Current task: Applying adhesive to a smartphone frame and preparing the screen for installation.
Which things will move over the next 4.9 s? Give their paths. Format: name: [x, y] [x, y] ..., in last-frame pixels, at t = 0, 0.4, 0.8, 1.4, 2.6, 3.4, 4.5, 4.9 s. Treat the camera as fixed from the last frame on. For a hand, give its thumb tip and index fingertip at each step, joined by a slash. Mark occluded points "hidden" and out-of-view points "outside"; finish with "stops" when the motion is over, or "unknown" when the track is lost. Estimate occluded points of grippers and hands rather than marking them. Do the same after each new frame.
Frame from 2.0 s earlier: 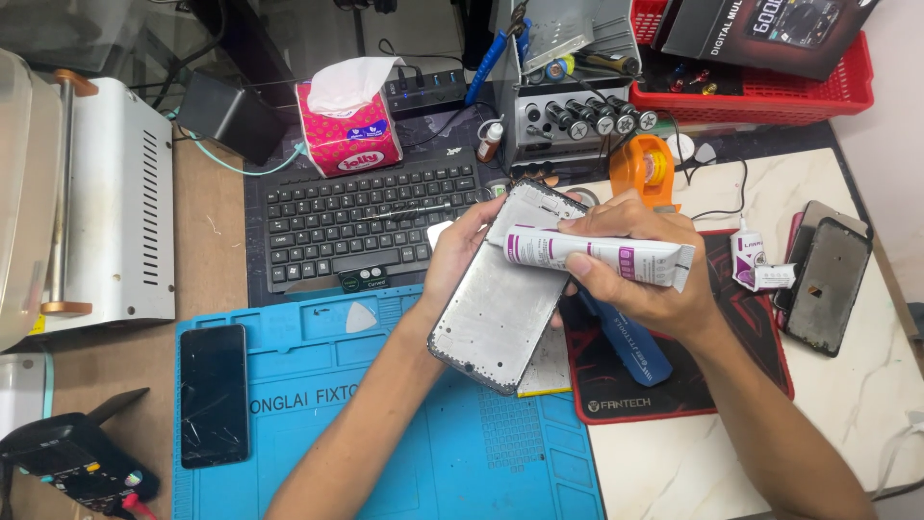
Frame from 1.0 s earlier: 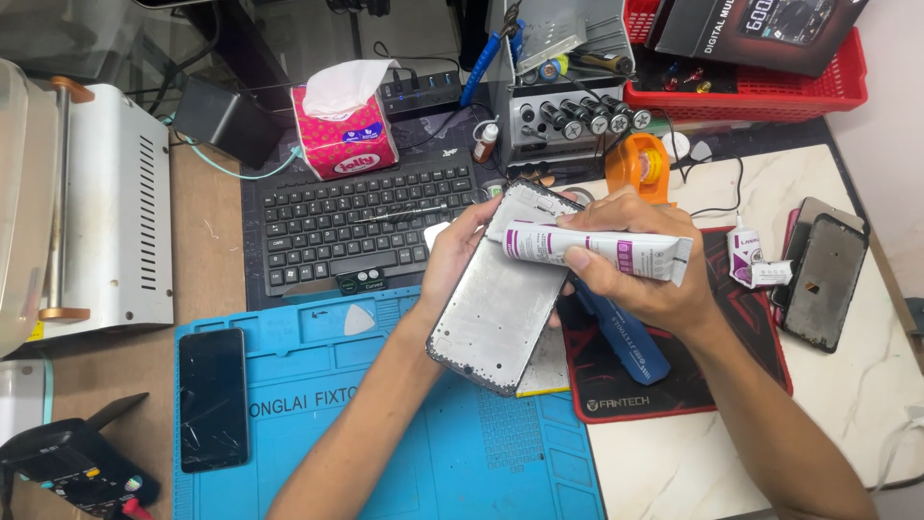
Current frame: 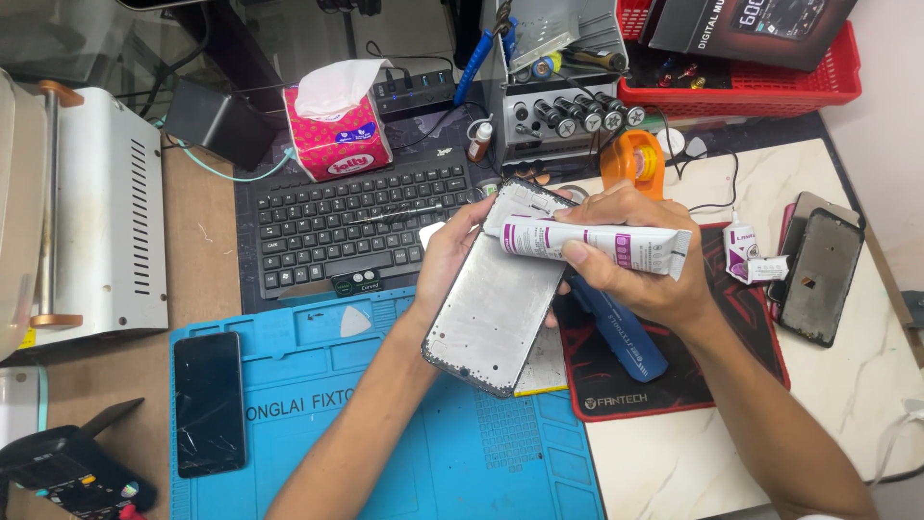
white and purple adhesive tube: [592, 244] [597, 238] [618, 210] [612, 215] [617, 215] [615, 216] [609, 228] [609, 227]
right hand: [568, 246]/[572, 218] [570, 241]/[575, 215] [599, 202]/[599, 179] [593, 206]/[598, 179] [591, 210]/[595, 182] [590, 213]/[595, 186] [582, 229]/[585, 201] [582, 230]/[582, 201]

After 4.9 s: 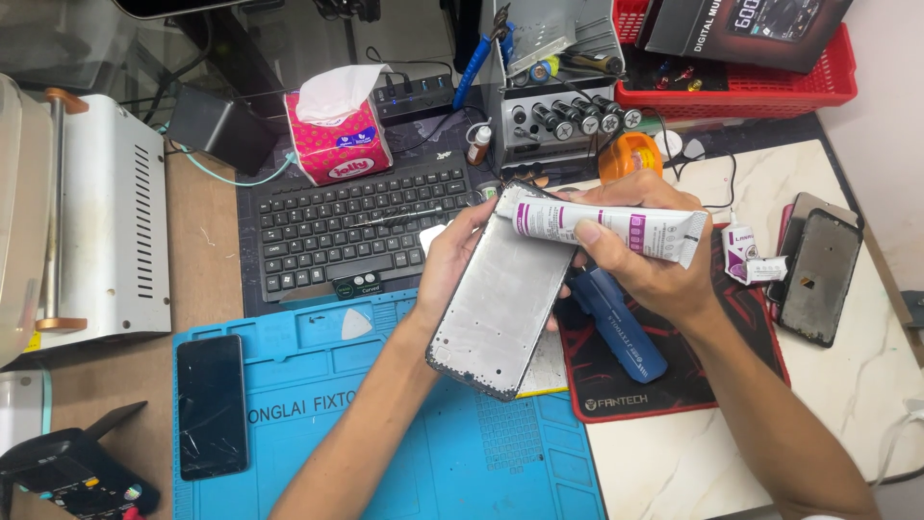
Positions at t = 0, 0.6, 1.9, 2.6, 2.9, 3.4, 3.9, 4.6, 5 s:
smartphone frame with silver plate: [504, 290] [504, 291] [472, 243] [462, 269] stops
white and purple adhesive tube: [606, 228] [601, 236] [634, 153] [508, 206] [516, 210] [552, 281] [560, 275] [581, 285] [581, 287]
left hand: [508, 200]/[559, 221] [506, 199]/[558, 219] [421, 158]/[464, 174] [448, 187]/[456, 187] [489, 202]/[496, 179] [589, 280]/[584, 281] [593, 281]/[575, 282] [596, 299]/[576, 287] [593, 302]/[579, 287]
right hand: [580, 231]/[580, 203] [581, 238]/[581, 207] [634, 165]/[628, 119] [517, 237]/[524, 175] [516, 244]/[537, 199] [641, 255]/[633, 246] [615, 273]/[603, 256] [681, 275]/[690, 262] [681, 278]/[688, 262]

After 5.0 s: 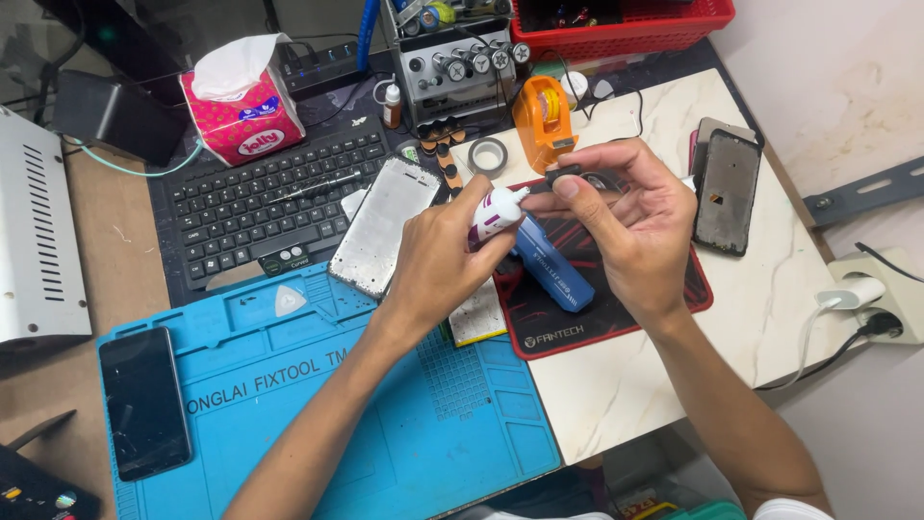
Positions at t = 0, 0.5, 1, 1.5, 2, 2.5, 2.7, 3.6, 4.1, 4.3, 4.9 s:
white and purple adhesive tube: [491, 218] [493, 219] [492, 218] [493, 219] [492, 219] [493, 220] [493, 220] [468, 228] [479, 230] [489, 232] [507, 218]
small black tube cap: [562, 176] [561, 179] [562, 177] [563, 177] [562, 177] [562, 180] [558, 184] [510, 222] [515, 226] [526, 225] hidden
left hand: [505, 232]/[488, 219] [502, 234]/[485, 219] [503, 233]/[484, 218] [504, 234]/[487, 217] [506, 233]/[485, 218] [506, 232]/[486, 220] [505, 233]/[488, 220] [473, 245]/[474, 210] [467, 245]/[473, 218] [476, 230]/[483, 209] [411, 221]/[381, 157]
right hand: [563, 182]/[569, 167] [561, 183]/[570, 171] [561, 180]/[568, 167] [562, 181]/[570, 169] [563, 180]/[570, 169] [561, 186]/[570, 171] [562, 190]/[568, 174] [507, 206]/[519, 230] [515, 213]/[523, 250] [529, 218]/[529, 259] [577, 232]/[595, 235]

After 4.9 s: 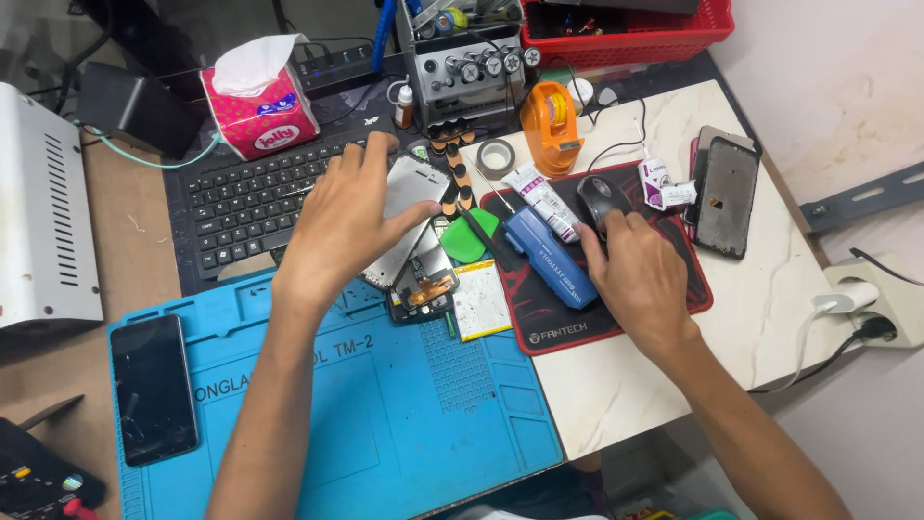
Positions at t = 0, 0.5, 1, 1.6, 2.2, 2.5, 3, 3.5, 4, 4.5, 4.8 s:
smartphone frame with silver plate: [404, 220] [404, 220] [387, 215] [359, 152] [319, 145] [315, 145] [256, 113] [319, 98] [331, 103] [296, 92] [288, 90]
replacement screen with orange flex cable: [419, 260] [419, 260] [419, 260] [419, 260] [419, 260] [405, 239] [418, 125] [443, 15] [442, 37] [456, 5] [451, 14]
left hand: [424, 212]/[397, 149] [337, 184]/[332, 139] [302, 132]/[291, 102] [351, 99]/[380, 100] [248, 85]/[344, 83] [249, 98]/[329, 73] [194, 87]/[290, 55] [269, 70]/[322, 49] [286, 77]/[339, 59] [250, 79]/[307, 46] [252, 91]/[290, 34]
right hand: [583, 229]/[600, 233] [462, 207]/[370, 179] [449, 201]/[363, 156] [386, 217]/[407, 115] [423, 266]/[433, 212] [436, 254]/[440, 229] [462, 129]/[453, 140] [513, 31]/[446, 26] [493, 106]/[458, 26] [530, 16]/outside [463, 131]/outside

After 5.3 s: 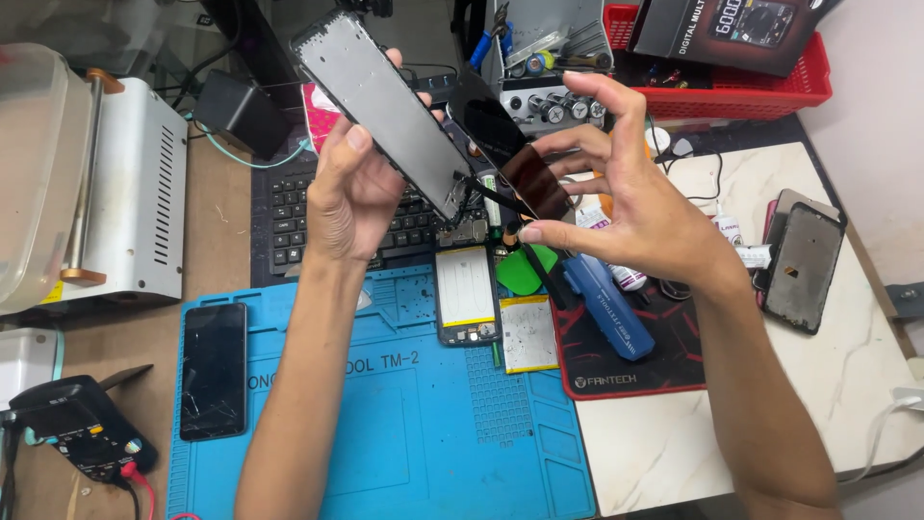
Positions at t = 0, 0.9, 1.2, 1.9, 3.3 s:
smartphone frame with silver plate: [385, 118] [413, 130] [412, 128] [434, 138] [463, 148]
replacement screen with orange flex cable: [508, 147] [523, 126] [552, 101] [513, 118] [471, 153]
left hand: [368, 134]/[390, 60] [400, 149]/[419, 80] [402, 151]/[420, 82] [429, 150]/[435, 82] [467, 166]/[470, 119]
right hand: [525, 237]/[567, 90] [531, 214]/[603, 57] [545, 185]/[637, 38] [512, 198]/[586, 64] [481, 222]/[487, 129]

